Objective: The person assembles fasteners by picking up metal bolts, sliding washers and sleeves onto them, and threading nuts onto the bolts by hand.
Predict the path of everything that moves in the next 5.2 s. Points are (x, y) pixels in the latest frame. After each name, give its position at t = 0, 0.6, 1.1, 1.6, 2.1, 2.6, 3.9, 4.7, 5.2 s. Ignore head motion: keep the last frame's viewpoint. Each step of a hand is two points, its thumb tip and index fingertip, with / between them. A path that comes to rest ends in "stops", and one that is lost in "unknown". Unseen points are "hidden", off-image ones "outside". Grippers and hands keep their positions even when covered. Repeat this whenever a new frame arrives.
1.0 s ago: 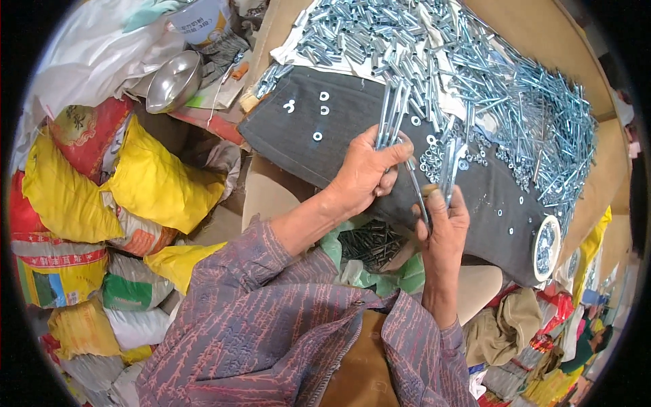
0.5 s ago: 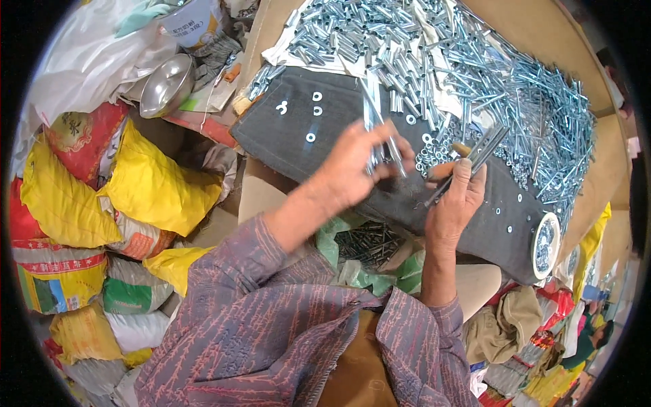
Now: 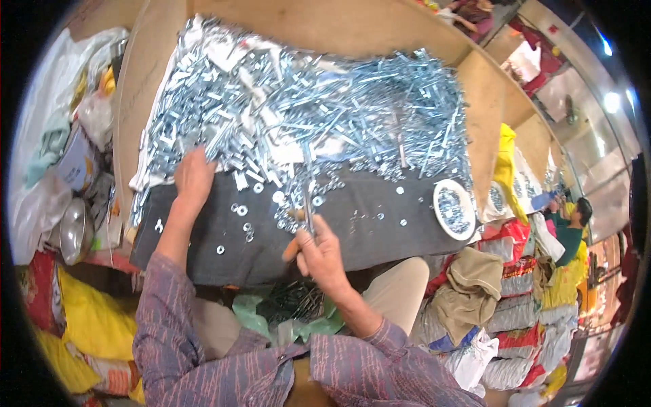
bunch of sleeved metal bolts: (209, 149) (246, 199) (258, 210) (270, 215) (267, 211) (240, 166) (257, 215) (266, 220) (251, 217)
bunch of long bare metal bolts: (308, 211) (283, 233) (298, 229) (317, 205) (326, 197) (333, 224) (312, 240) (316, 225) (354, 210)
left hand: (211, 164)/(202, 157) (260, 210)/(261, 211) (280, 221)/(279, 220) (298, 225)/(295, 227) (285, 217)/(289, 218) (249, 181)/(233, 175) (281, 233)/(274, 230) (295, 235)/(289, 230) (264, 221)/(270, 219)
right hand: (299, 230)/(293, 215) (284, 255)/(284, 227) (290, 246)/(291, 222) (315, 226)/(308, 222) (328, 191)/(317, 185) (332, 231)/(321, 228) (300, 253)/(298, 250) (318, 242)/(313, 244) (344, 221)/(335, 222)

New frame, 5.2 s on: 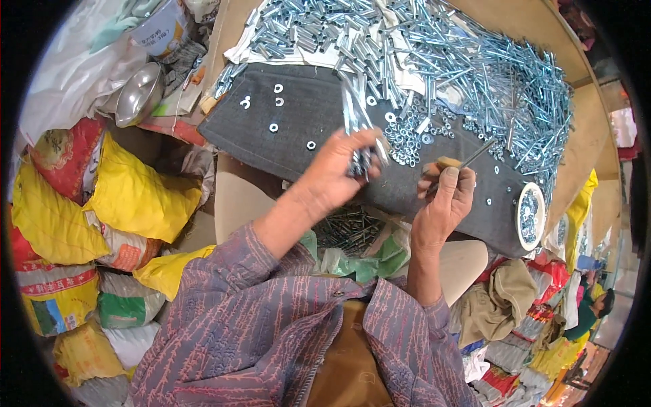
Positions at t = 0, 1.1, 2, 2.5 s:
bunch of sleeved metal bolts: (358, 124) (357, 83) (355, 137) (372, 153)
bunch of long bare metal bolts: (467, 163) (401, 185) (385, 204) hidden
left hand: (372, 133)/(377, 134) (372, 105)/(369, 105) (376, 162)/(370, 159) (392, 177)/(401, 172)
right hand: (454, 168)/(442, 166) (408, 197)/(406, 173) (394, 210)/(393, 194) (400, 171)/(405, 154)

